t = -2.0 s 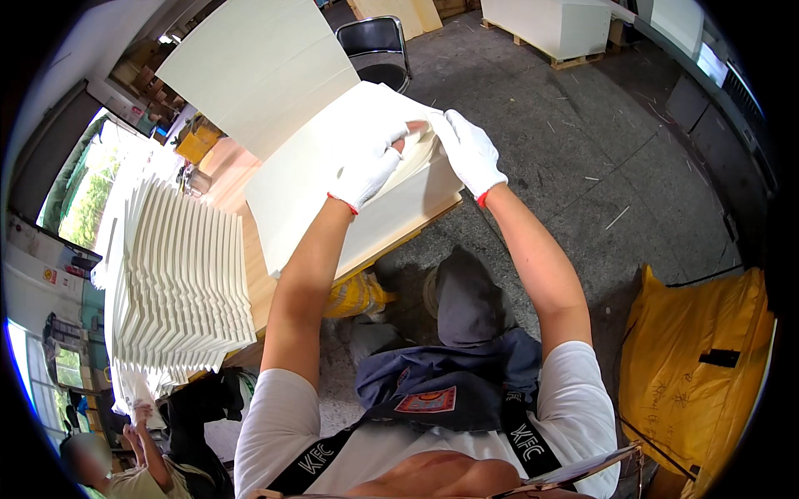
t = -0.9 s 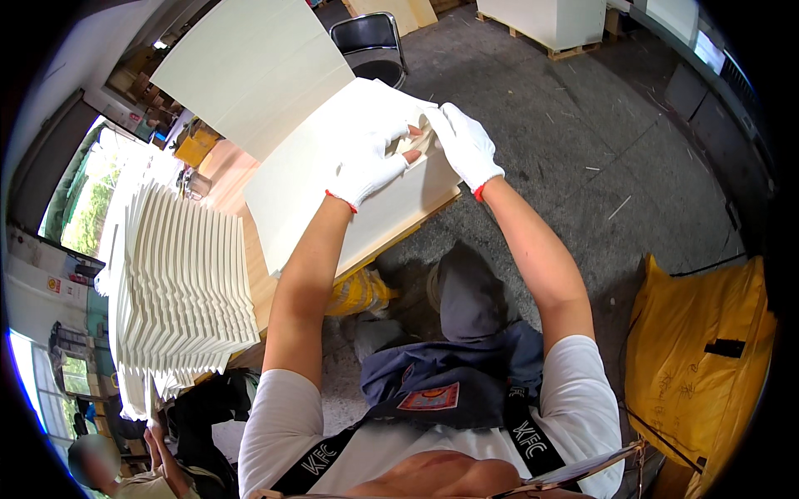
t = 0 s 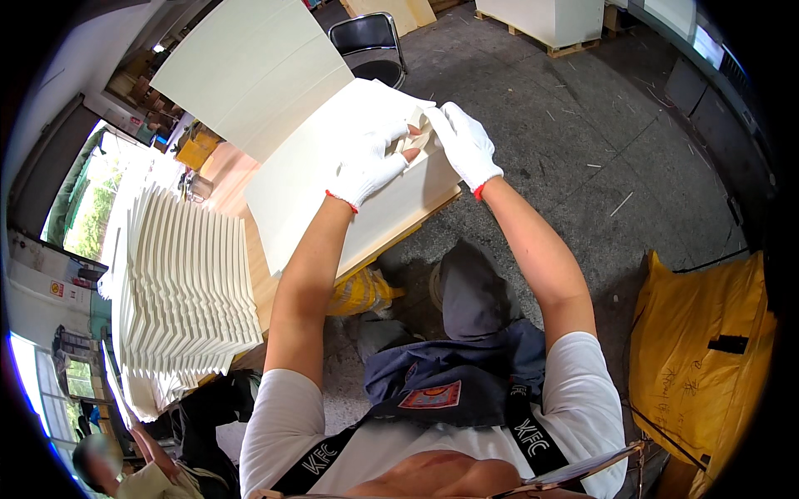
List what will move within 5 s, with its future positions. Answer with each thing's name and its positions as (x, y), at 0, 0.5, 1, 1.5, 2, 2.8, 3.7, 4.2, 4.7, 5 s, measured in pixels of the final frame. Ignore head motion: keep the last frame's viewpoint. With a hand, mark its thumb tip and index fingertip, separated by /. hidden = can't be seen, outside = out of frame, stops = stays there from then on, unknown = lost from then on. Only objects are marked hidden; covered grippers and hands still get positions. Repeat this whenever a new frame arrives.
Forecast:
right hand: (432, 111)/(437, 125) (445, 126)/(465, 133) (422, 129)/(438, 121) (434, 111)/(438, 123) (433, 113)/(437, 123) (434, 114)/(438, 124) (439, 128)/(461, 135) (440, 126)/(446, 134) (434, 139)/(457, 137) (432, 145)/(454, 138)

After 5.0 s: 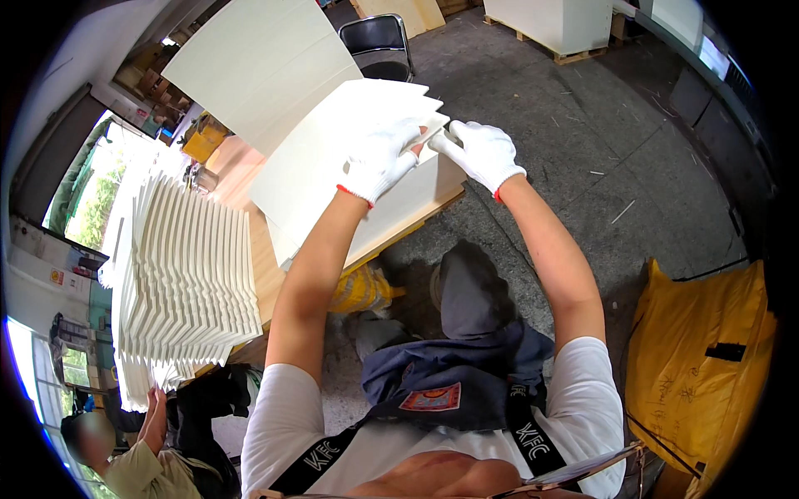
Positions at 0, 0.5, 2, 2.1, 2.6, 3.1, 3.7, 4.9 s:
fanned bunch of white paper sheets: (336, 150) (332, 148) (334, 148) (333, 148) (334, 147) (337, 149) (339, 149) (90, 225)
left hand: (418, 148)/(420, 132) (413, 142)/(416, 125) (418, 150)/(419, 137) (419, 151)/(418, 136) (417, 151)/(420, 138) (413, 151)/(420, 120) (350, 262)/(350, 257) (108, 342)/(103, 330)
right hand: (436, 144)/(457, 139) (428, 119)/(436, 123) (438, 116)/(441, 123) (438, 117)/(441, 123) (440, 116)/(445, 126) (448, 104)/(459, 101) (361, 164)/(362, 164) (107, 251)/(115, 219)

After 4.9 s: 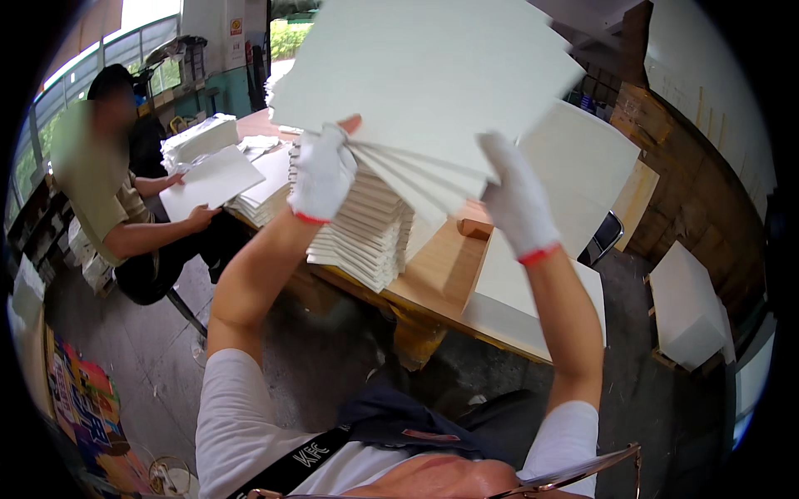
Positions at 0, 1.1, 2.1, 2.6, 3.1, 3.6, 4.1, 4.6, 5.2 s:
fanned bunch of white paper sheets: (418, 77) (386, 123) (385, 109) stops
left hand: (342, 136)/(347, 125) (355, 114)/(363, 118) (580, 474)/(601, 467) (577, 373)/(591, 352) (469, 298)/(485, 267) (557, 307)/(569, 300) (580, 323)/(587, 321) (583, 332)/(592, 318) (582, 331)/(590, 321)
right hand: (488, 144)/(488, 133) (437, 141)/(431, 144) (557, 337)/(546, 327) (617, 362)/(614, 365) (599, 353)/(606, 354) (597, 338)/(599, 358) (612, 315)/(602, 332) stops

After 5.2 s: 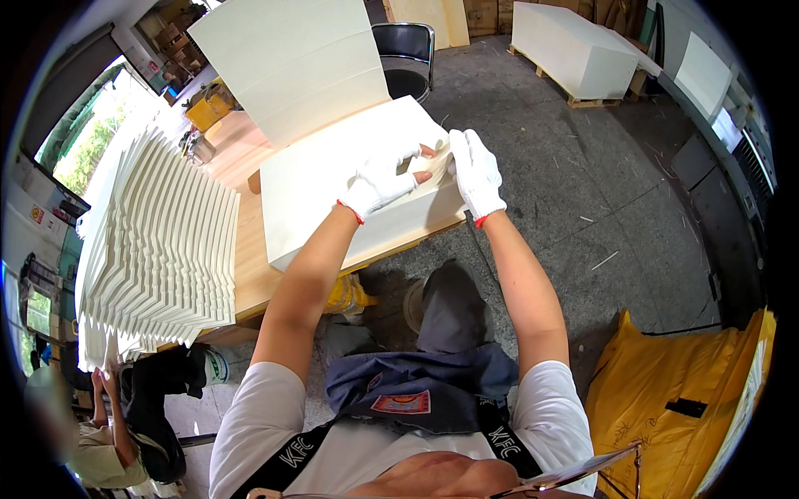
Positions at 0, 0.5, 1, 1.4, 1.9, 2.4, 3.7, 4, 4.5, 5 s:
right hand: (455, 134)/(457, 150) (455, 134)/(459, 151) (454, 135)/(458, 152) (455, 135)/(458, 151) (454, 173)/(475, 173) (458, 142)/(454, 156) (458, 145)/(458, 156) (458, 145)/(458, 160) (460, 146)/(461, 163) (455, 174)/(473, 176)

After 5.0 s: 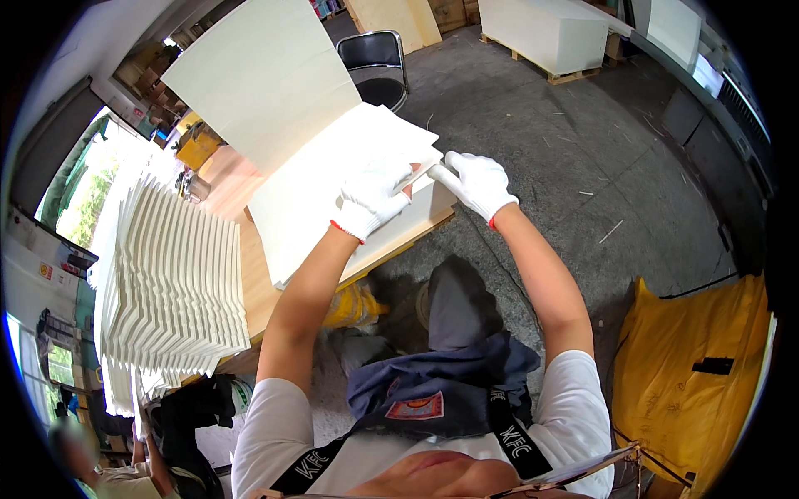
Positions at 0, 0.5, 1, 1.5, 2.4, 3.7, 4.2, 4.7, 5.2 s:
right hand: (436, 171)/(455, 170) (432, 142)/(435, 158) stops

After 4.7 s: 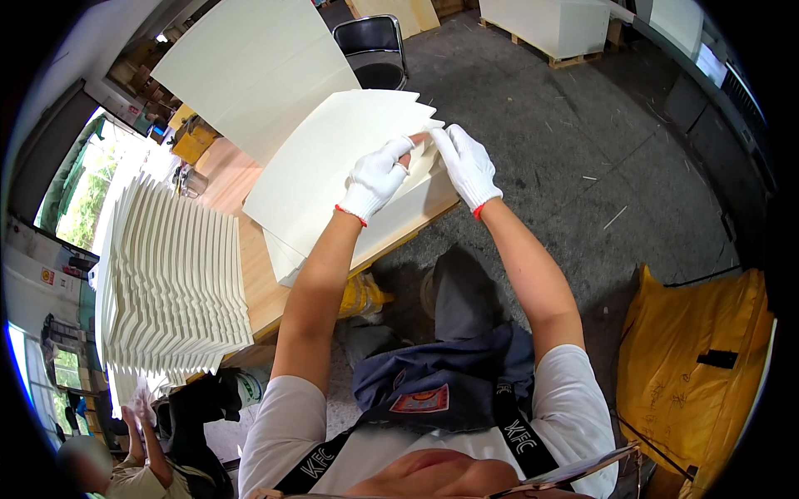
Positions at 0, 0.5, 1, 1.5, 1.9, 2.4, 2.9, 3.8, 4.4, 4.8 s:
fanned bunch of white paper sheets: (333, 160) (333, 159) (334, 162) (335, 158) (332, 168) (352, 201) (225, 254) (101, 264) (99, 273) (86, 268)
left hand: (413, 159)/(418, 146) (414, 163)/(419, 149) (413, 167)/(426, 155) (420, 172)/(427, 156) (398, 179)/(392, 156) (296, 289)/(334, 265) (228, 349)/(217, 331) (93, 302)/(95, 295) (93, 341)/(101, 325) (348, 257)/(334, 216)
right hand: (437, 133)/(440, 142) (439, 130)/(441, 143) (445, 162)/(466, 158) (449, 147)/(462, 156) (404, 155)/(394, 155) (432, 207)/(428, 203) (332, 229)/(325, 205) (193, 277)/(205, 278) (327, 206)/(328, 217) (473, 132)/(473, 144)

